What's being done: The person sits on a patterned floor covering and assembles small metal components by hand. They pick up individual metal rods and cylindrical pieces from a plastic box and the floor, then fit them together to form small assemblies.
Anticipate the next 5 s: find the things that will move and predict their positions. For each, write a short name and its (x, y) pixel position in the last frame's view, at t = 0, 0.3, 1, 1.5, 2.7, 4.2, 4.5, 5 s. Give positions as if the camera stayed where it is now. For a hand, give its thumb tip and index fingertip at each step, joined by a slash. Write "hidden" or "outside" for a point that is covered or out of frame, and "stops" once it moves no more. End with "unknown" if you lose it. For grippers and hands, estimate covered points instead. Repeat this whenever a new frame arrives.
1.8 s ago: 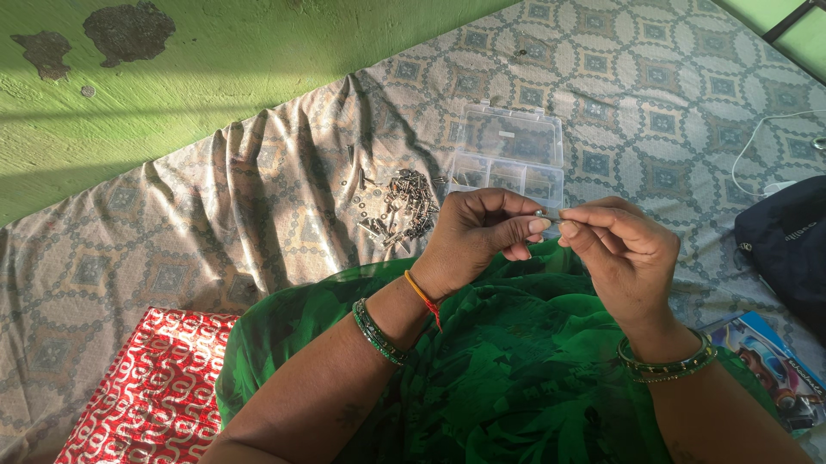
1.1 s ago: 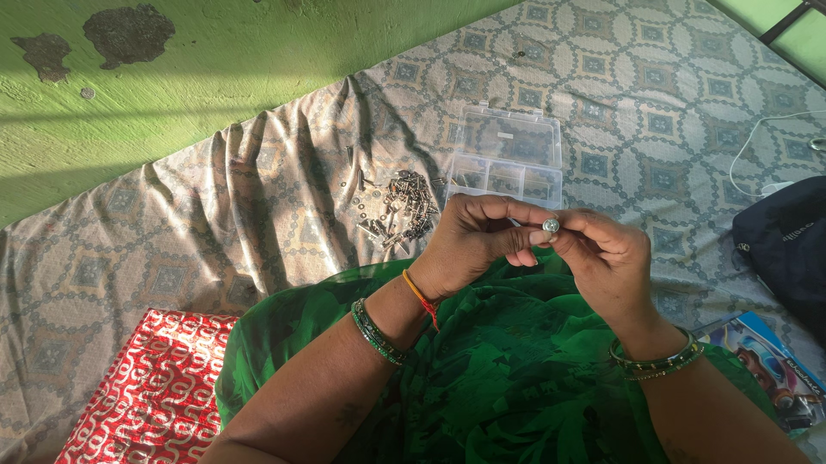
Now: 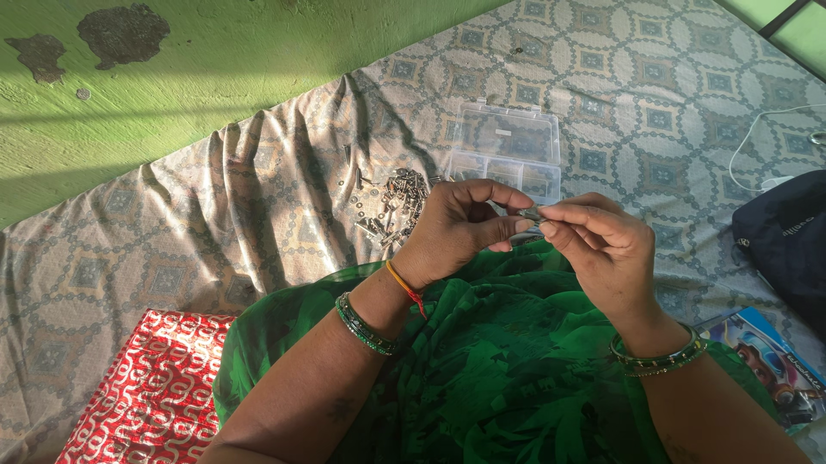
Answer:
long silver bolt: (536, 215) (533, 213) (484, 185) (483, 191) (503, 169) (517, 149) (533, 191) (508, 221)
left hand: (519, 225)/(530, 206) (519, 215)/(529, 205) (421, 147)/(422, 145) (347, 155)/(346, 156) (331, 145)/(335, 143) (495, 160)/(499, 156) (513, 207)/(515, 198) (496, 233)/(498, 220)
right hand: (549, 228)/(546, 211) (531, 228)/(532, 216) (489, 191)/(488, 182) (489, 196)/(491, 193) (497, 173)/(495, 168) (514, 163)/(510, 149) (527, 200)/(525, 189) (502, 232)/(499, 214)

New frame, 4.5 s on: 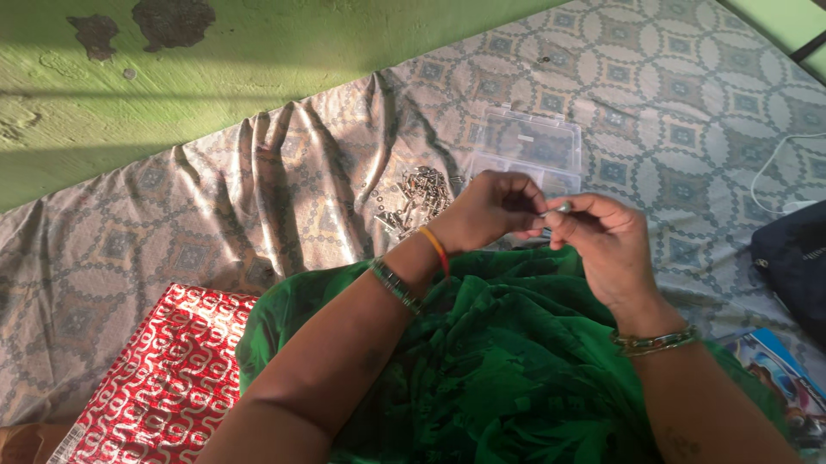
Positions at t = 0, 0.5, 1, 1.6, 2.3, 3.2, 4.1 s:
long silver bolt: (561, 209) (534, 237) (548, 230) (548, 237) (552, 239) (566, 235) (557, 234)
left hand: (539, 223)/(541, 214) (521, 248)/(524, 235) (531, 242)/(526, 227) (556, 254)/(542, 231) (542, 249)/(550, 230) (547, 245)/(558, 223) (543, 245)/(549, 223)
right hand: (555, 217)/(553, 206) (528, 248)/(526, 230) (547, 238)/(547, 227) (543, 247)/(552, 233) (542, 247)/(543, 232) (573, 249)/(572, 226) (580, 253)/(582, 237)

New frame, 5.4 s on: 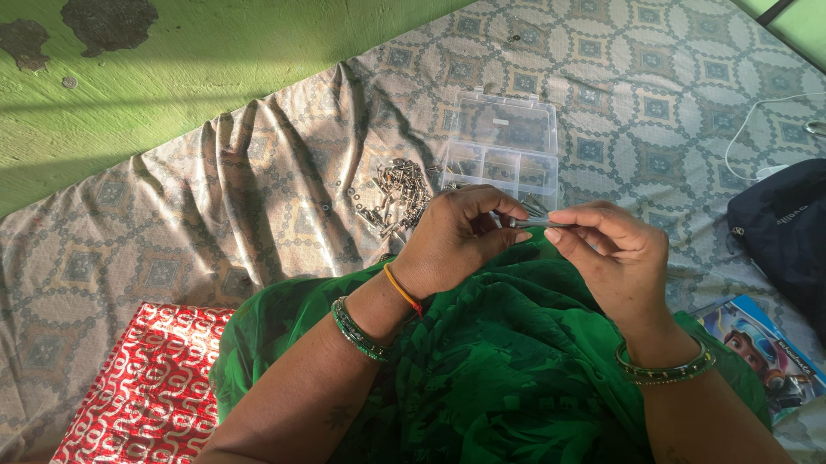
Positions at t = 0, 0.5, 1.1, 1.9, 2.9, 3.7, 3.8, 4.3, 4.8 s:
long silver bolt: (533, 223) (533, 223) (548, 237) (542, 236) (544, 223) (543, 218) (540, 217) (547, 234) (543, 237)
left hand: (524, 241)/(523, 217) (524, 239)/(527, 218) (535, 252)/(549, 232) (537, 250)/(544, 233) (518, 228)/(530, 211) (521, 228)/(531, 206) (522, 225)/(531, 205) (531, 246)/(545, 226) (544, 255)/(561, 235)
right hand: (554, 234)/(556, 216) (552, 232)/(556, 219) (538, 242)/(538, 227) (538, 243)/(549, 231) (562, 240)/(574, 224) (567, 232)/(580, 219) (561, 236)/(569, 221) (541, 245)/(541, 229) (545, 241)/(548, 230)

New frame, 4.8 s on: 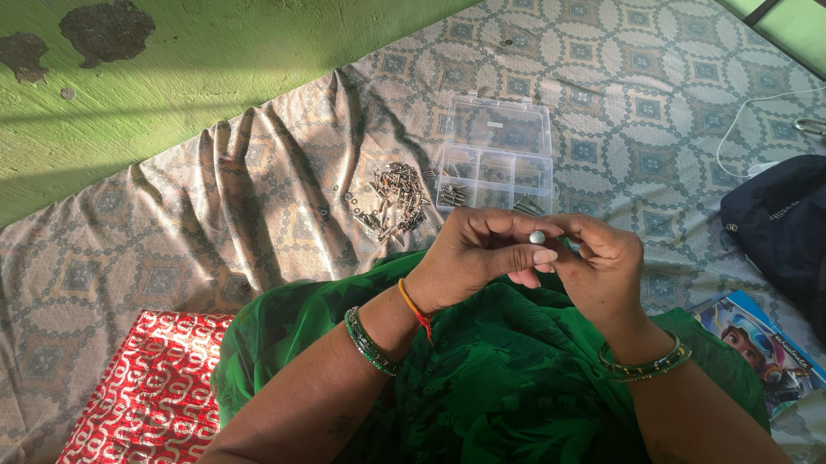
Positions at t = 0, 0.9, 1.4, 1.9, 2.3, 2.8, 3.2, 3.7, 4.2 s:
long silver bolt: (537, 237) (545, 233) (540, 229) (530, 204) (530, 200) (539, 200) (538, 194) (550, 195) (546, 190)
left hand: (538, 255)/(554, 235) (532, 234)/(556, 229) (523, 232)/(540, 238) (425, 144)/(436, 144) (394, 180)/(393, 179) (383, 228)/(381, 223) (388, 199)/(383, 197) (379, 209)/(375, 203) (383, 206)/(380, 202)
right hand: (539, 242)/(542, 230) (541, 243)/(545, 228) (539, 239)/(543, 225) (541, 217)/(547, 205) (538, 206)/(543, 199) (549, 205)/(554, 202) (548, 201)/(552, 198) (555, 197)/(549, 189) (556, 194)/(550, 188)

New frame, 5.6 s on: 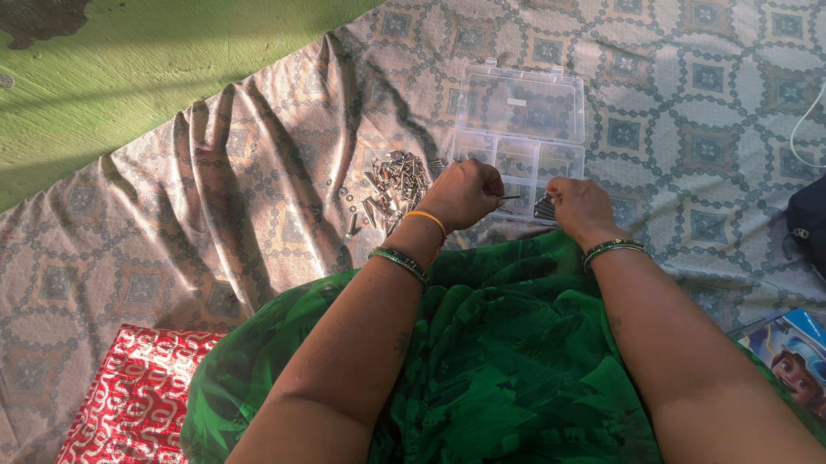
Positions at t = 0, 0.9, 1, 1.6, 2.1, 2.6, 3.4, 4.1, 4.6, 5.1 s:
long silver bolt: (545, 197) (539, 218) (548, 223) (555, 242) (566, 253) (568, 257) (569, 257) (568, 260) (562, 250) (566, 234)
small metal screw: (510, 197) (523, 213) hidden hidden hidden hidden hidden hidden (530, 242) (528, 230)
left hand: (499, 203)/(497, 195) (540, 229)/(531, 211) (544, 239)/(540, 218) (544, 260)/(556, 243) (557, 272)/(569, 249) (560, 274)/(573, 254) (560, 281)/(574, 256) (552, 276)/(572, 258) (540, 264)/(561, 246) (524, 243)/(547, 218)
right hand: (554, 197)/(549, 191) (549, 232)/(545, 211) (553, 236)/(544, 222) (550, 250)/(548, 236) (552, 259)/(558, 241) (551, 258)/(562, 245) (553, 258)/(566, 246) (553, 256)/(565, 246) (563, 259)/(571, 241) (582, 247)/(590, 231)

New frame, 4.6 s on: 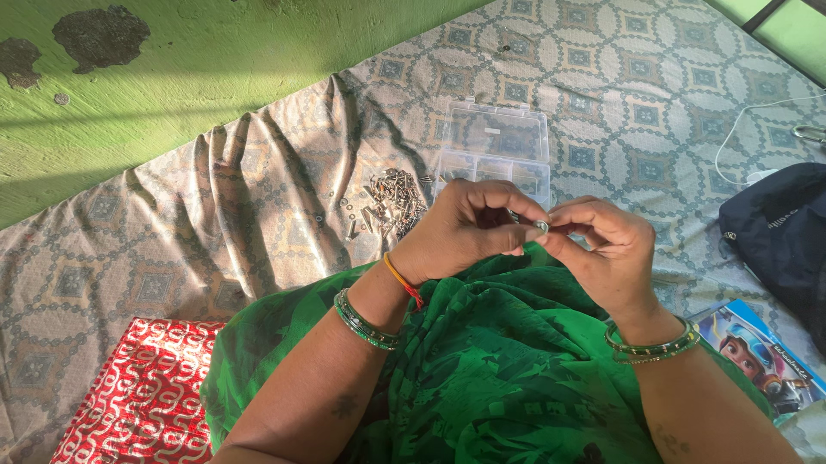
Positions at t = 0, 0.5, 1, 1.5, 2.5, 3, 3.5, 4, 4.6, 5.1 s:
left hand: (525, 236)/(542, 221) (510, 221)/(530, 200) (518, 229)/(537, 208) (521, 231)/(541, 210) (527, 228)/(540, 208) (526, 229)/(538, 207) (529, 234)/(547, 207) stops
right hand: (545, 239)/(551, 221) (561, 226)/(567, 210) (561, 224)/(567, 207) (553, 229)/(554, 212) (553, 225)/(556, 210) (550, 228)/(552, 211) (547, 229)/(543, 208) stops

